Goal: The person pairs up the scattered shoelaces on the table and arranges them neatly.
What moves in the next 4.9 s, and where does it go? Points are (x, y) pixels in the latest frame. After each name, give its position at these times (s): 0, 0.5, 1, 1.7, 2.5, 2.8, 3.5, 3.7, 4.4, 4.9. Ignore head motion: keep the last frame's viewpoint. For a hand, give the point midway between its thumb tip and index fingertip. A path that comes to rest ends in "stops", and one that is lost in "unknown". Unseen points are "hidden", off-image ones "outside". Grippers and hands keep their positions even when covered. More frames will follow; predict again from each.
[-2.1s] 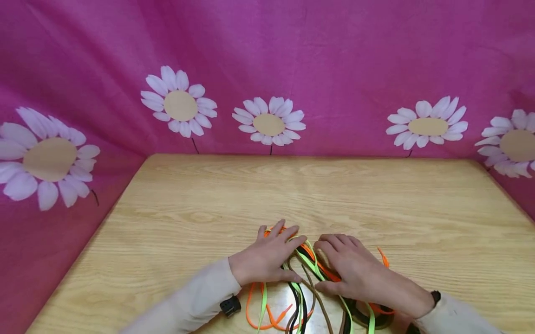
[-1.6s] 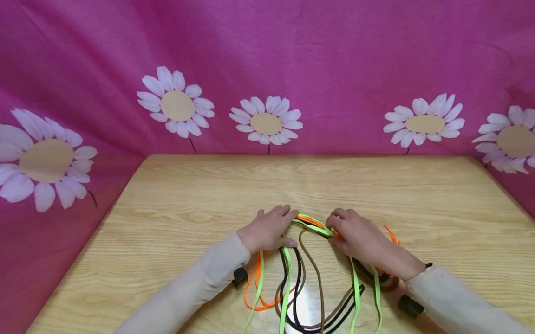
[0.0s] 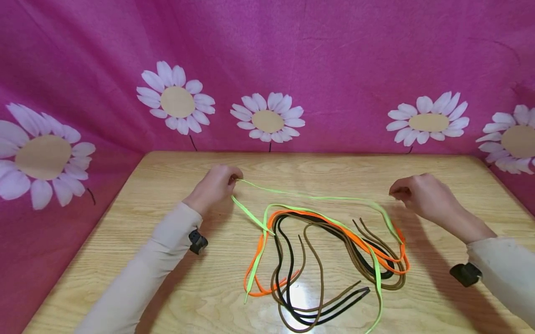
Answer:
neon green shoelace: (311, 198) (301, 201) (309, 180) (310, 174) (307, 174) (307, 174) (309, 173) stops
left hand: (243, 180) (240, 176) (230, 177) (217, 169) (216, 172) (215, 172) (223, 179) (235, 195) (247, 284) (242, 274)
right hand: (388, 196) (371, 214) (401, 185) (404, 178) (403, 174) (402, 174) (394, 186) (389, 204) (354, 327) (362, 322)

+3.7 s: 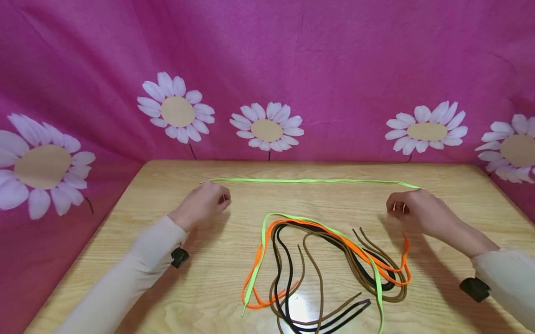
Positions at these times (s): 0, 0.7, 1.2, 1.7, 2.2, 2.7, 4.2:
neon green shoelace: (316, 223) (317, 223) (317, 223) (318, 223) (312, 221) (317, 222) (315, 188)
left hand: (234, 203) (245, 295) (240, 284) (237, 264) (227, 232) (206, 195) (203, 179)
right hand: (389, 213) outside outside (356, 311) (390, 252) (437, 193) (428, 188)

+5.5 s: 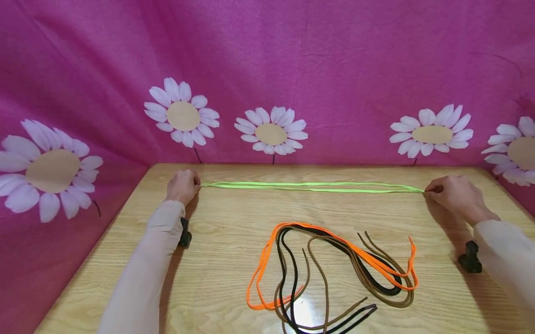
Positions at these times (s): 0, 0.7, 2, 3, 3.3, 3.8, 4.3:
orange shoelace: (330, 232) (330, 232) (325, 230) (310, 214) (302, 215) (296, 230) (290, 235)
left hand: (205, 185) (242, 204) (264, 235) (250, 204) (248, 202) (276, 215) (255, 200)
right hand: (423, 193) (394, 196) (347, 244) (371, 223) (376, 220) (324, 235) (323, 263)

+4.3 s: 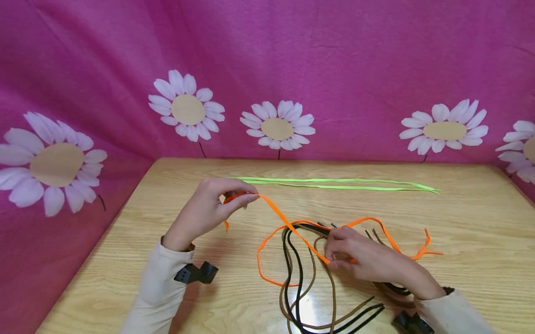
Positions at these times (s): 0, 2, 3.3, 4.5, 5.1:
orange shoelace: (297, 233) (322, 202) stops
left hand: (261, 197) (205, 195) (206, 190) (210, 181) (207, 182)
right hand: (330, 262) (445, 206) (438, 199) (424, 190) (430, 190)

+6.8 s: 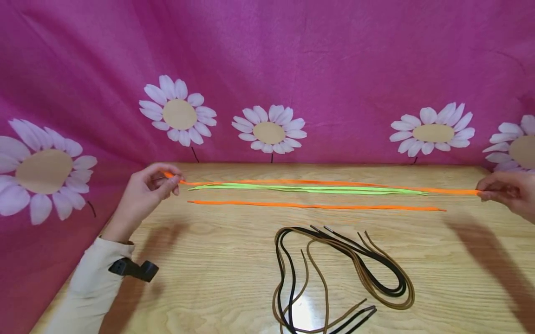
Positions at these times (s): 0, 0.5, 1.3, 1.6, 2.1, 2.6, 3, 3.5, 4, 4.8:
orange shoelace: (322, 184) (320, 197) (316, 202) stops
brown shoelace: (308, 232) (308, 232) (308, 232) (308, 232) (308, 232) (309, 254) (312, 252) (315, 245) (315, 243) (318, 219)
brown shoelace: (325, 284) (325, 284) (325, 284) (325, 284) (325, 284) (331, 296) stops
pair of black shoelaces: (334, 240) (334, 240) (334, 240) (334, 240) (334, 240) (334, 261) (337, 267) (333, 267) stops
left hand: (193, 178) (192, 187) (200, 191) (203, 189) (285, 231) (291, 244) (295, 244) (303, 236) (262, 225) (201, 213)
right hand: (471, 193) (458, 187) (434, 204) (432, 204) (352, 226) (357, 265) (366, 273) (336, 264) (373, 260) (444, 220)

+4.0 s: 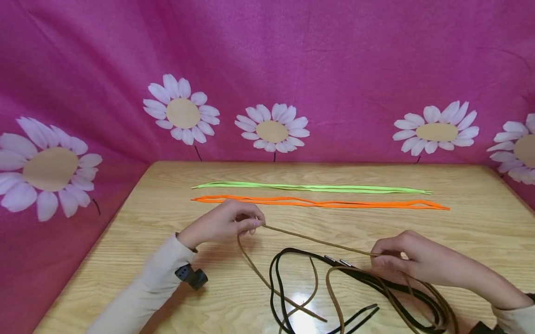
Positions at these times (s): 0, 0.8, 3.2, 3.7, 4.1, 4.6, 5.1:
brown shoelace: (318, 241) (321, 218) (326, 224) stops
left hand: (265, 223) (204, 212) (175, 214) (176, 213) (187, 211) (274, 273) (288, 323)
right hand: (375, 258) (448, 219) unknown

